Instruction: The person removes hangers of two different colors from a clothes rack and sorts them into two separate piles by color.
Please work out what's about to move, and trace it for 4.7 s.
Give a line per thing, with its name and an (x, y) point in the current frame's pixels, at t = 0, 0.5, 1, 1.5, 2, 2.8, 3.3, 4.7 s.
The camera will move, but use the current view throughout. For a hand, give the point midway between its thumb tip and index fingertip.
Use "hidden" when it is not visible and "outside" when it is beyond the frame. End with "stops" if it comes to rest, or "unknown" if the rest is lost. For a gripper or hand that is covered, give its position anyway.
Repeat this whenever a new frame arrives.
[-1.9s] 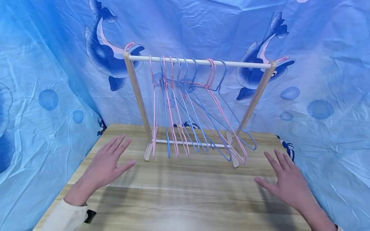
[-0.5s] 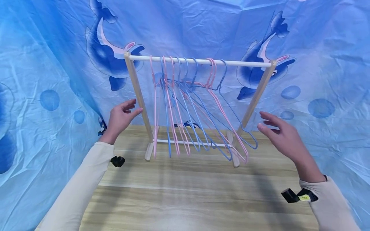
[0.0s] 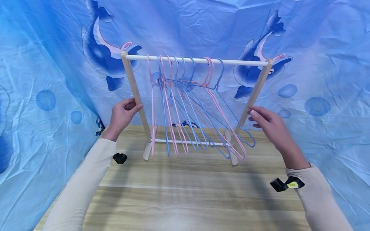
blue wire hanger: (221, 104) (221, 104) (220, 105) (222, 104) (225, 103) (239, 104) (250, 115) (268, 161)
right hand: (248, 109) (235, 106) (227, 111) (230, 110) (234, 108) (253, 109) (267, 123) (289, 167)

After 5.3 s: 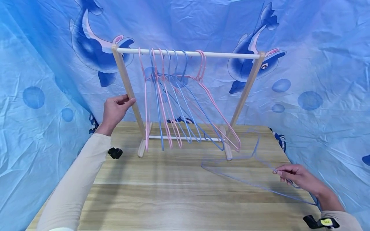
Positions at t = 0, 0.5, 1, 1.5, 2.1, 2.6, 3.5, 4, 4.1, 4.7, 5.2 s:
blue wire hanger: (255, 172) (252, 177) (250, 175) stops
right hand: (276, 174) (274, 179) (271, 176) (268, 177) (268, 175) (272, 165) (244, 112) (224, 106) (222, 106) (221, 110) (224, 110)

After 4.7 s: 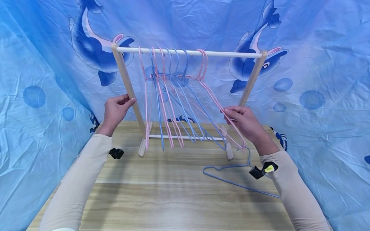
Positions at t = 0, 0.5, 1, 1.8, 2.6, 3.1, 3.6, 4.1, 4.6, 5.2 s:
pink wire hanger: (208, 98) (211, 99) (214, 99) (220, 96) (234, 99) (242, 106) (245, 120) (243, 133) (235, 143) (223, 151)
right hand: (222, 110) (224, 110) (227, 108) (235, 104) (254, 111) (263, 119) (266, 133) (264, 146) (257, 156) (244, 163)

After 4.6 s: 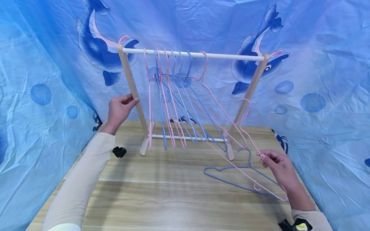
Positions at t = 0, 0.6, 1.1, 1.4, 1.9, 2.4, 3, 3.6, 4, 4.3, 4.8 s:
pink wire hanger: (236, 144) (224, 152) (210, 157) (199, 162) (179, 169) (165, 175) (159, 179) (158, 180) stops
right hand: (258, 157) (245, 163) (230, 168) (220, 171) (201, 175) (185, 178) (180, 175) (177, 177) stops

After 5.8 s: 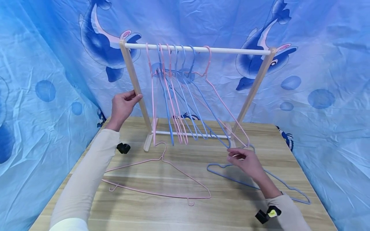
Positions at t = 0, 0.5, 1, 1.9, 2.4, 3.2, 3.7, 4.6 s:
pink wire hanger: (211, 96) (211, 96) (211, 96) (212, 95) (214, 94) (221, 91) (228, 91) (240, 114)
right hand: (225, 156) (249, 141) (245, 109) (218, 101) (222, 100) (232, 98) (241, 98) (258, 123)

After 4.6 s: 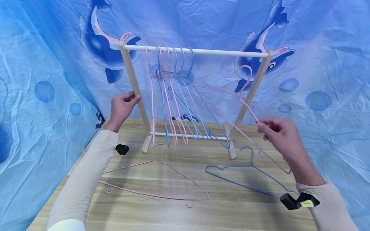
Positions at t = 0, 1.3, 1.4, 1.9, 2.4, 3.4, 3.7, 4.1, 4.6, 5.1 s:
pink wire hanger: (238, 116) (218, 150) (216, 152) (201, 161) (182, 167) (160, 174) stops
right hand: (256, 124) (238, 159) (236, 161) (222, 167) (201, 169) (177, 173) (176, 173) (176, 175) (176, 176) (181, 171)

